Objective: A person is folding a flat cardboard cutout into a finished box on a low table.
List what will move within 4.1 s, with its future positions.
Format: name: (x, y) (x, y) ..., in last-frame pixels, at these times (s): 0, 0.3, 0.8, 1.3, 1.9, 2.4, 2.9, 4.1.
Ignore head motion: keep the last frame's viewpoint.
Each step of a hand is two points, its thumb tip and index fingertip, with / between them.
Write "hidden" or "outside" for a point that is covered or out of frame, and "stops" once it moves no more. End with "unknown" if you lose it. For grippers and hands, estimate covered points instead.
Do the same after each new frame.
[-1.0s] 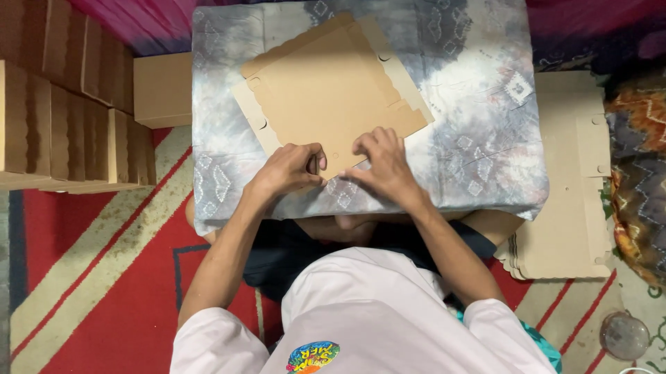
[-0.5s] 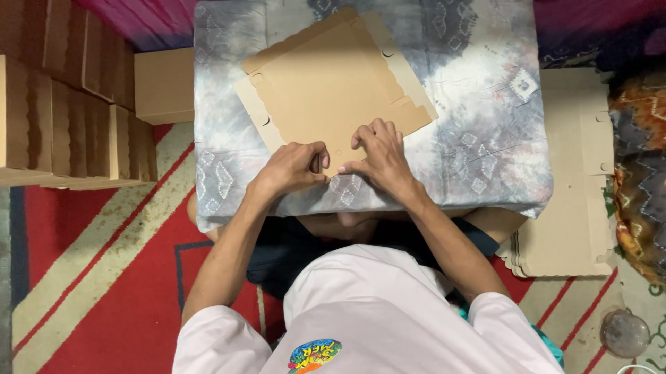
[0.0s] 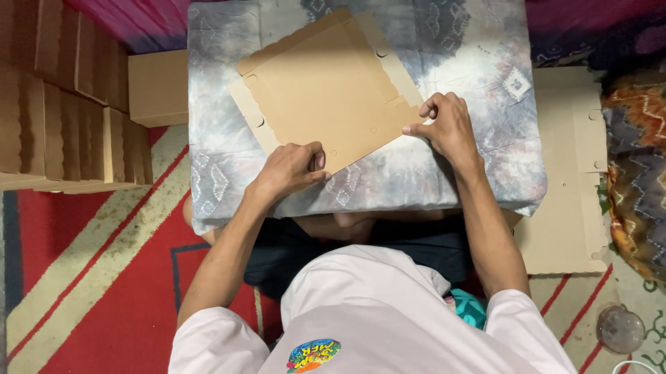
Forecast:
right hand: (407, 135)/(425, 118) (407, 134)/(423, 120) (325, 175)/(334, 162) (361, 158)/(379, 145) (408, 130)/(427, 120) (333, 171)/(348, 155) (351, 165)/(364, 147) (323, 175)/(336, 158)

